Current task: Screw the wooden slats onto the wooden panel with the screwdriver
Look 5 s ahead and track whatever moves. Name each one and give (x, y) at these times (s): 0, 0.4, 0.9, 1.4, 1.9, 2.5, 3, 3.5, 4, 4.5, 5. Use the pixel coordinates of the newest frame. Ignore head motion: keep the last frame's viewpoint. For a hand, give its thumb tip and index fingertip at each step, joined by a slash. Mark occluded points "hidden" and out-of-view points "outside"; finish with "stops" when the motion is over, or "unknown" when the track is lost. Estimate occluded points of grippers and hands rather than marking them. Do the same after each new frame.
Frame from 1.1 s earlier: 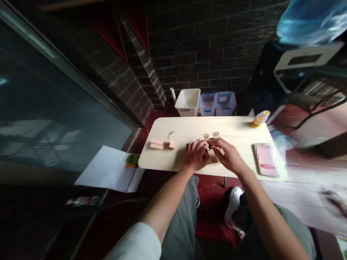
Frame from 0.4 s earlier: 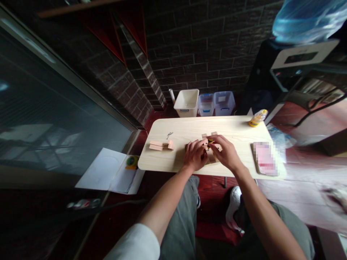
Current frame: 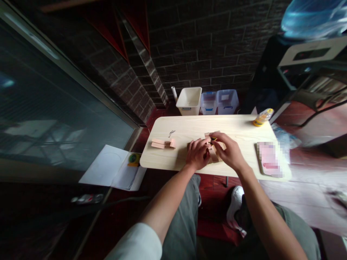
right hand: (215, 143)/(209, 137) (215, 145)/(210, 139) (215, 145)/(210, 139) (215, 146)/(210, 140) (213, 148)/(205, 141) (216, 146)/(210, 138) (220, 143)/(217, 133) (216, 145)/(212, 137) (214, 148)/(208, 141) (216, 145)/(213, 137) (221, 142)/(220, 133)

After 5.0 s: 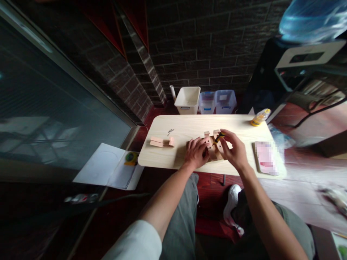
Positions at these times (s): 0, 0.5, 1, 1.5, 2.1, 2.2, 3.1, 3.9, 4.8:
yellow and black screwdriver: (218, 138) (215, 139) (214, 140) (212, 143) (211, 145) (211, 144) (215, 140) (213, 141) (210, 142)
right hand: (221, 141)/(220, 131) (217, 143)/(214, 135) (216, 145)/(211, 137) (214, 147)/(208, 139) (212, 148)/(205, 141) (213, 148)/(205, 140) (214, 144)/(211, 134) (215, 144)/(212, 136) (211, 142)/(207, 141)

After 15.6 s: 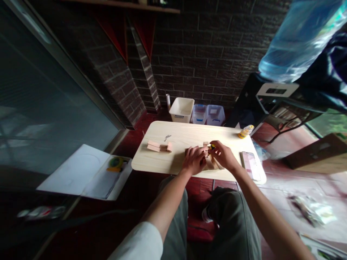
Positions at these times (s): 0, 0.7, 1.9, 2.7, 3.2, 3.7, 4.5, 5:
right hand: (210, 151)/(209, 145) (216, 148)/(212, 143) (219, 150)/(215, 145) stops

